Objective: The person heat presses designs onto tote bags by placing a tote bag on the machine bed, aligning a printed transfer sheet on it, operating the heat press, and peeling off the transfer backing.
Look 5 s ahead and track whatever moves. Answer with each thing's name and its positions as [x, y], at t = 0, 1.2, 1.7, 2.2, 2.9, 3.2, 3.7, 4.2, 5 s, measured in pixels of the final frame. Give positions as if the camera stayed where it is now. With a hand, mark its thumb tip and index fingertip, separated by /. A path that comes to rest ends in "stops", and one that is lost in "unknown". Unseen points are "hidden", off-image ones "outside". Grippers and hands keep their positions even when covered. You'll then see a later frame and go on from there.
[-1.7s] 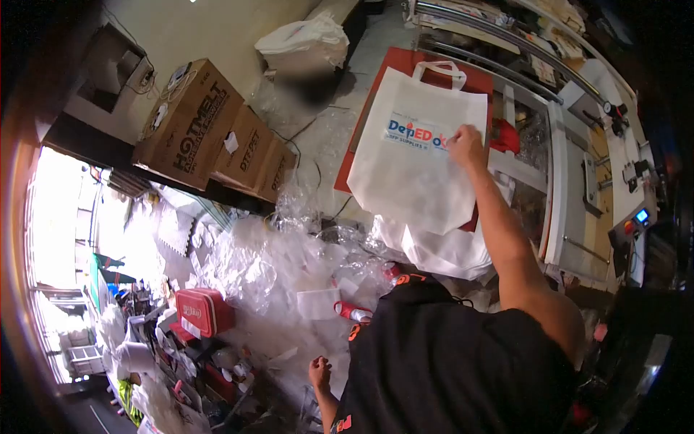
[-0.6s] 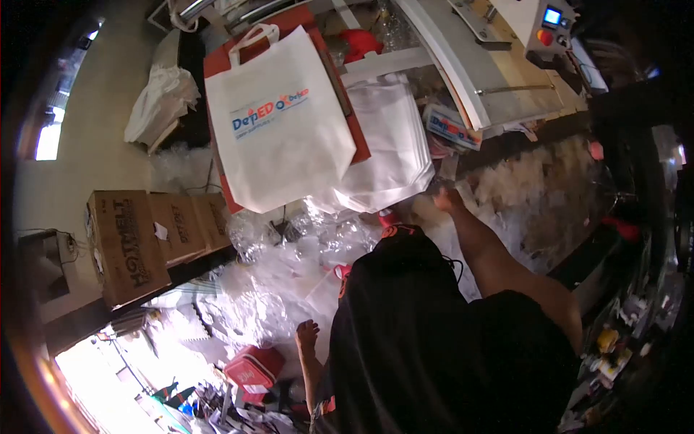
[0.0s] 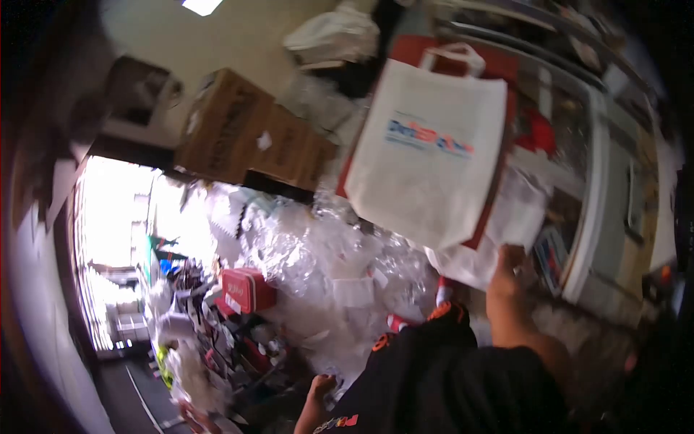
white tote bag: [504, 226] [346, 331] [354, 370] [322, 357] [259, 61] [425, 147] [425, 150] [427, 151] [428, 158]
left hand: [333, 375]/[333, 381] [334, 384]/[344, 381] [322, 382]/[322, 371] [240, 339]/[241, 327] [134, 94]/[125, 73] [367, 134]/[371, 123] [362, 145]/[362, 130] [352, 165]/[348, 153] [311, 182]/[311, 177]
right hand: [500, 244]/[509, 249] [382, 332]/[379, 327] [370, 352]/[373, 333] [380, 341]/[375, 327] unknown

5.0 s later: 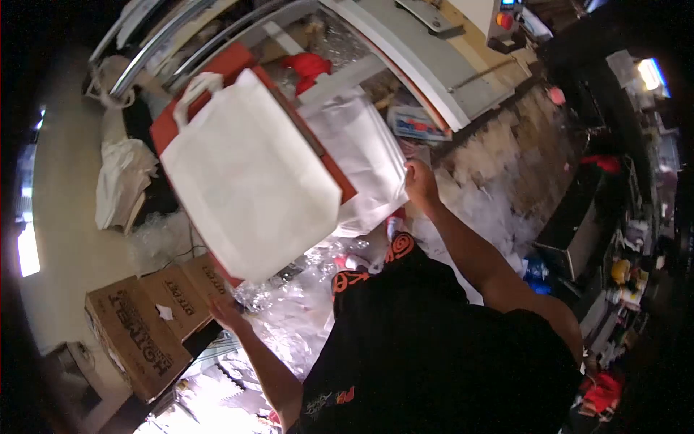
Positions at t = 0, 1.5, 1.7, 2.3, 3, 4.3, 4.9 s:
clear transfer film sheet: [418, 123] [436, 144] [433, 202] [234, 175] [229, 178] [233, 177] [235, 174]
left hand: [215, 300]/[212, 296] [363, 269]/[357, 263] [395, 238]/[383, 216] [192, 192]/[181, 189] [218, 225]/[204, 214] [214, 227]/[202, 218] [224, 315]/[219, 312]
right hand: [410, 169]/[408, 166] [444, 150]/[441, 142] [435, 191]/[427, 189] [261, 140]/[264, 124] [266, 179]/[261, 157] [269, 176]/[264, 152] [481, 55]/[498, 45]

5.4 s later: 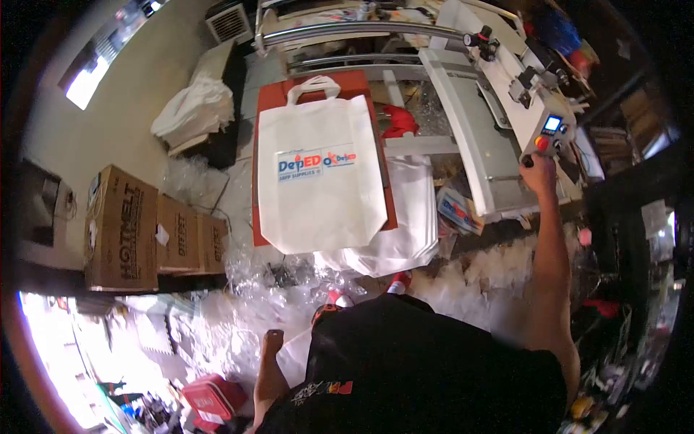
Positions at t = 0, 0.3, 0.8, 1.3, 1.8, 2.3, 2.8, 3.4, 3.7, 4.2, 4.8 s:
sliding heat press head: [504, 114] [461, 117] [338, 124] [289, 132] stops
clear transfer film sheet: hidden hidden [505, 144] [505, 144] [505, 144] [505, 144] [506, 144] [500, 144] [506, 178] [471, 296] hidden
white tote bag: [407, 217] [407, 217] [407, 217] [407, 217] [407, 217] [407, 217] [407, 217] [407, 217] [407, 217] [407, 217] [395, 241]
left hand: [282, 332]/[277, 331] [304, 309]/[307, 308] [357, 343]/[353, 343] [377, 386]/[376, 384] [396, 375]/[396, 374] [444, 327]/[437, 327] [452, 338]/[448, 340] [427, 355]/[424, 356] [437, 348]/[435, 349] [436, 352]/[433, 353] [393, 391]/[393, 391]
right hand: [521, 164]/[530, 159] [480, 180]/[488, 163] [385, 185]/[383, 173] [378, 219]/[373, 199] [520, 194]/[520, 190] [527, 139]/[529, 135] [524, 145]/[525, 141] [520, 138]/[520, 136] [515, 206]/[515, 202] [462, 233]/[463, 236] [413, 221]/[427, 218]

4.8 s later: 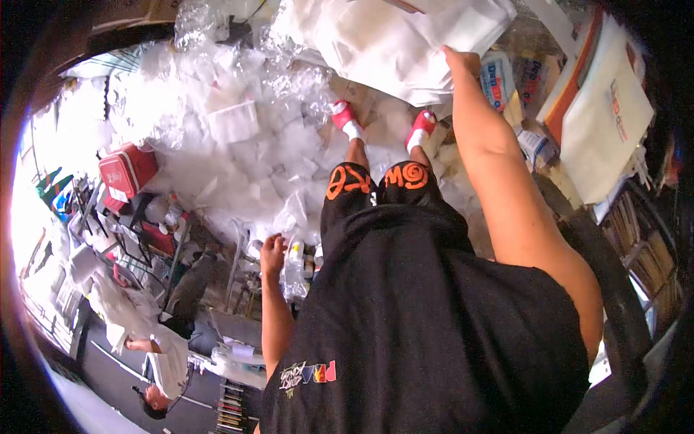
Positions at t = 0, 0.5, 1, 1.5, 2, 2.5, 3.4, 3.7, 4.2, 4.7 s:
white tote bag: [401, 43] [426, 61] [522, 213] hidden [620, 126] [627, 142] [615, 125] [629, 145] [618, 132] [614, 135]
left hand: [279, 237]/[280, 234] [291, 147]/[290, 145] [468, 115]/outside unknown
right hand: [443, 48]/[462, 61] [480, 89]/[477, 82] [604, 235]/[621, 204] unknown

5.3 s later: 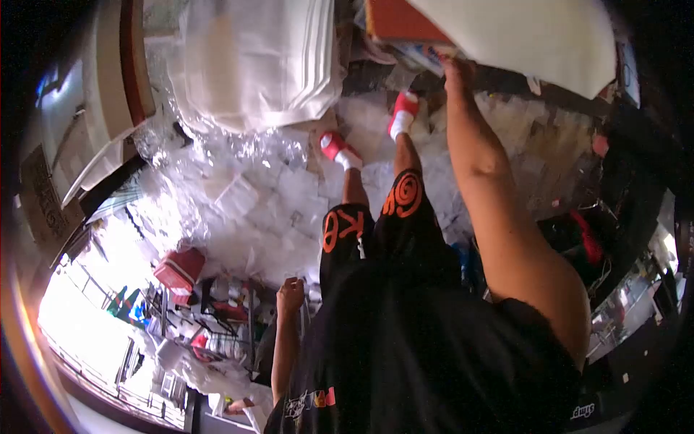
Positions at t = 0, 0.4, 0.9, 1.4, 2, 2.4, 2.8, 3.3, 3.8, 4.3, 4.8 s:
clear transfer film sheet: [425, 56] [440, 63] [445, 88] [494, 120] outside outside outside outside hidden hidden hidden
left hand: [300, 280]/[297, 281] [301, 252]/[300, 247] [359, 202]/[353, 193] [380, 160]/[376, 155] outside unknown
right hand: [443, 56]/[450, 60] [470, 72]/[474, 74] [458, 72]/[465, 71] [523, 158]/[523, 146] unknown

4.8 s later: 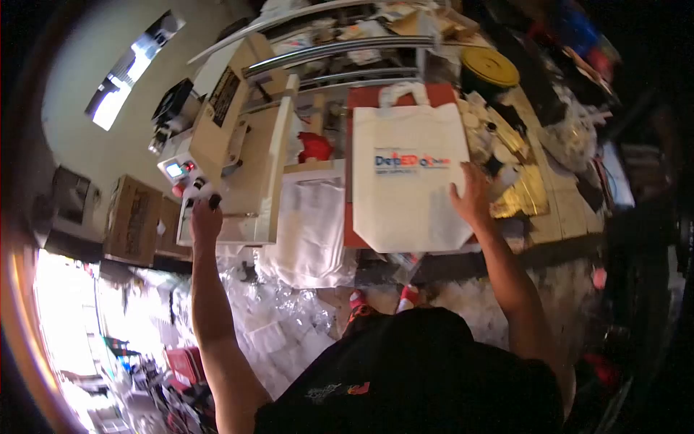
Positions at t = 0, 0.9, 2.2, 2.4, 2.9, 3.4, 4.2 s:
clear transfer film sheet: hidden [223, 189] [223, 189] [222, 189] [202, 195] [326, 303] hidden
sliding heat press head: [228, 157] [376, 140] [413, 136] stops
left hand: [216, 203]/[211, 203] [272, 353]/[269, 350] [221, 312]/[223, 315] [209, 311]/[210, 313] [210, 318]/[209, 313] [216, 302]/[218, 303] [231, 347]/[232, 347]
right hand: [456, 185]/[465, 163] [361, 199]/[373, 199] [238, 189]/[240, 183] [240, 176]/[244, 169] [206, 210]/[207, 210] [329, 323]/[335, 323] [323, 249]/[329, 250]

